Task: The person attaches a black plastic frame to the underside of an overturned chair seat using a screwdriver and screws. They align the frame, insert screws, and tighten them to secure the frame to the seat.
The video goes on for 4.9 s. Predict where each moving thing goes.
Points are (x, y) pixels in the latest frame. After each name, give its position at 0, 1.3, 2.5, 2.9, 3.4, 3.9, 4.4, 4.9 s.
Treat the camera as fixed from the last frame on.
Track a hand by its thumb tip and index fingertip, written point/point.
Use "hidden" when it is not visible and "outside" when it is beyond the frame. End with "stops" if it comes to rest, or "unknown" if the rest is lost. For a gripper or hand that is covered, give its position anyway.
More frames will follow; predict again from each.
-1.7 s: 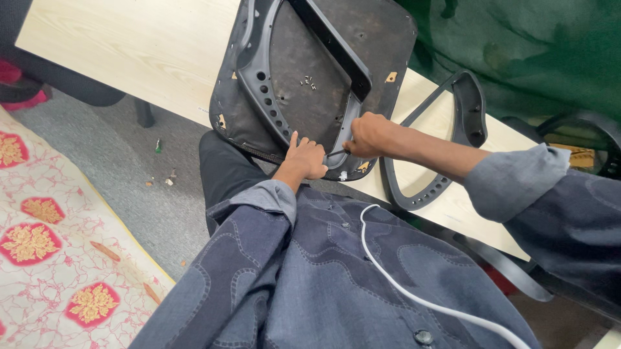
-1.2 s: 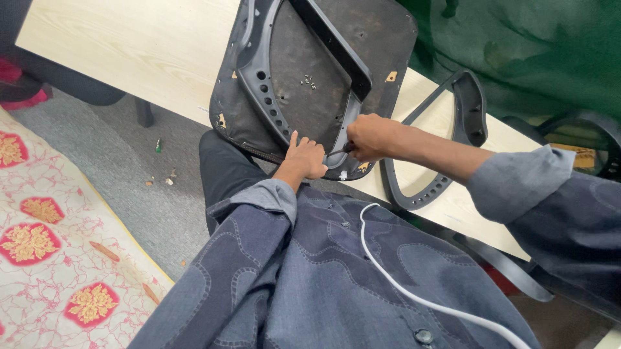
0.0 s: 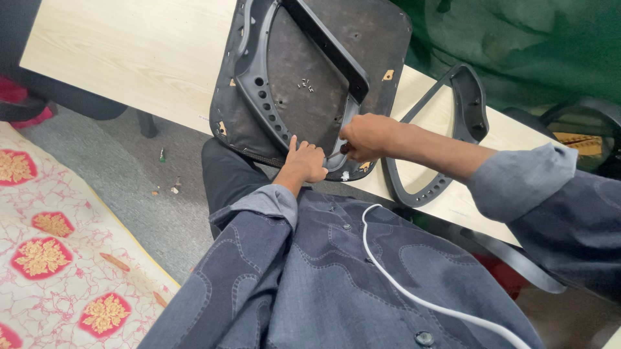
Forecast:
left hand: (325, 172)/(318, 158) (322, 173)/(317, 158) (321, 173)/(318, 156) (322, 172)/(318, 155) (322, 171)/(318, 155) (312, 171)/(316, 153) (306, 173)/(309, 155) (308, 171)/(306, 158)
right hand: (352, 154)/(356, 148) (353, 154)/(357, 155) (359, 152)/(358, 150) (350, 160)/(362, 160) (361, 151)/(354, 149) (347, 160)/(357, 153) (349, 160)/(353, 160) (357, 160)/(349, 143)

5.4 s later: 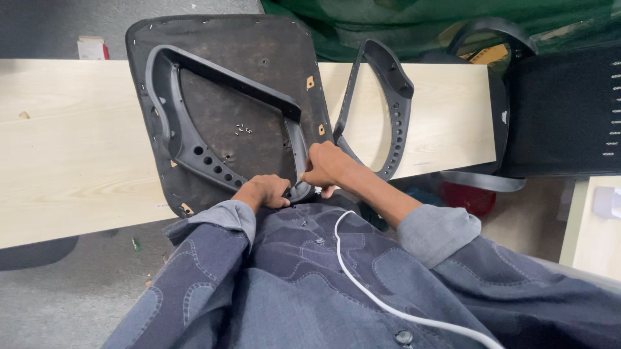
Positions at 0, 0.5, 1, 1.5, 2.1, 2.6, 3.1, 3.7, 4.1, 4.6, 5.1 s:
black plastic armrest frame: (236, 83) (239, 81) (239, 78) (238, 78) (246, 77) (245, 76) (244, 77) (241, 76) (240, 76) (248, 78) (241, 77)
screwdriver with red and black handle: (303, 177) (306, 178) (308, 175) (307, 172) (312, 170) (313, 171) (315, 169) (310, 176) (315, 172) (321, 176) (317, 178)
left hand: (288, 205)/(287, 189) (289, 207)/(289, 190) (291, 202)/(292, 187) (290, 203)/(293, 185) (292, 202)/(290, 186) (292, 202)/(291, 186) (292, 201)/(291, 184) (291, 201)/(290, 184) (292, 202)/(286, 184) (284, 201)/(261, 182) (281, 200)/(253, 182)
right hand: (307, 177)/(315, 177) (319, 178)/(309, 175) (318, 173)/(319, 171) (319, 174)/(307, 170) (326, 173)/(313, 168) (320, 171)/(321, 167) (321, 171)/(319, 165) (314, 177)/(331, 181) (318, 173)/(329, 165) (335, 179)/(339, 171) (325, 181)/(333, 174)

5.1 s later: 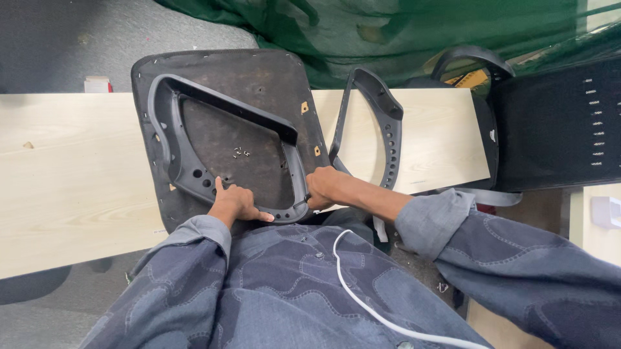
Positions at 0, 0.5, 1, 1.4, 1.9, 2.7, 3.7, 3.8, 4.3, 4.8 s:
right hand: (315, 200)/(323, 193) (316, 200)/(323, 193) (309, 201)/(314, 190) (310, 197)/(326, 201) (315, 208)/(322, 199) (312, 202)/(336, 204) (304, 200)/(325, 195) (313, 207)/(317, 191) (311, 204)/(310, 193) (323, 203)/(326, 194)

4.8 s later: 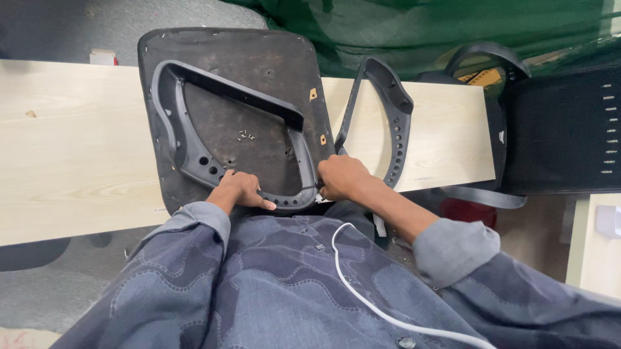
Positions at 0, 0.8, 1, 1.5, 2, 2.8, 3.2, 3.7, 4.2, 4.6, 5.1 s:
black plastic armrest frame: (240, 91) (245, 88) (245, 88) (245, 88) (245, 88) (245, 88) (245, 88) (245, 88) (245, 86) (246, 88) (237, 105)
screwdriver with red and black handle: (318, 184) (311, 172) (313, 179) (321, 179) (321, 178) (311, 174) (310, 174) (309, 174) (314, 175) (325, 182) (332, 184)
small metal screw: hidden hidden hidden hidden (246, 151) (266, 157) (268, 158) (268, 157) (275, 157) (288, 163) (297, 166)
left hand: (273, 209)/(255, 191) (258, 165)/(258, 164) (239, 155)/(237, 148) (239, 155)/(239, 157) (250, 152)/(244, 154) (261, 157)/(266, 153) (264, 159)/(269, 154) (264, 159)/(271, 150) (243, 186)/(246, 158) (241, 191)/(245, 161) (273, 202)/(261, 175)
right hand: (328, 192)/(331, 183) (313, 182)/(315, 171) (316, 188)/(318, 176) (324, 188)/(327, 177) (324, 187)/(325, 176) (318, 188)/(318, 173) (315, 187)/(315, 171) (317, 186)/(315, 176) (320, 188)/(318, 174) (329, 193)/(329, 180) (337, 196)/(337, 185)

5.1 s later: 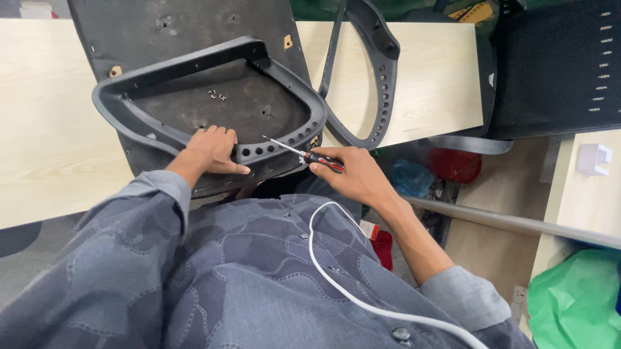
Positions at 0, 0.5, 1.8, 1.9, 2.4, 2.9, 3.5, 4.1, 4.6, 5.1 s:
black plastic armrest frame: (184, 64) (199, 90) (181, 97) (181, 97) (177, 96) (178, 96) (184, 94) stops
screwdriver with red and black handle: (307, 155) (308, 156) (261, 159) (261, 157) (250, 159) (250, 162) (249, 159) (249, 159) (252, 151) (252, 154)
small metal screw: (265, 137) (277, 143) hidden hidden hidden hidden hidden hidden hidden hidden
left hand: (247, 172)/(231, 142) (254, 169)/(253, 149) (224, 166)/(227, 156) (227, 167)/(229, 156) (241, 178)/(238, 155) (242, 178)/(239, 156) (244, 178)/(241, 156) stops
right hand: (313, 169)/(313, 155) (313, 167)/(316, 155) (268, 164)/(271, 159) (267, 162)/(268, 156) (258, 160)/(276, 158) (259, 159)/(271, 165) (254, 157)/(272, 163) (254, 161)/(266, 150) (260, 154)/(263, 146) (255, 167)/(263, 149)

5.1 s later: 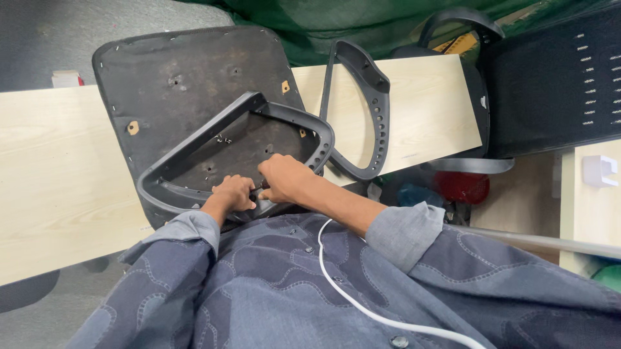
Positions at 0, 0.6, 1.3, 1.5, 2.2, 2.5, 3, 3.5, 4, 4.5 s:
left hand: (253, 209)/(253, 191) (253, 210)/(254, 189) (254, 210)/(254, 189) (254, 209)/(254, 189) (254, 210)/(255, 189) (254, 210)/(254, 190) (248, 200)/(255, 188) stops
right hand: (266, 197)/(272, 180) (263, 195)/(272, 183) (271, 193)/(264, 183) (269, 192)/(263, 186) (264, 190)/(265, 185) (263, 195)/(270, 184) (260, 188)/(277, 184) (268, 193)/(268, 191) (277, 190)/(267, 187) (267, 194)/(274, 183)

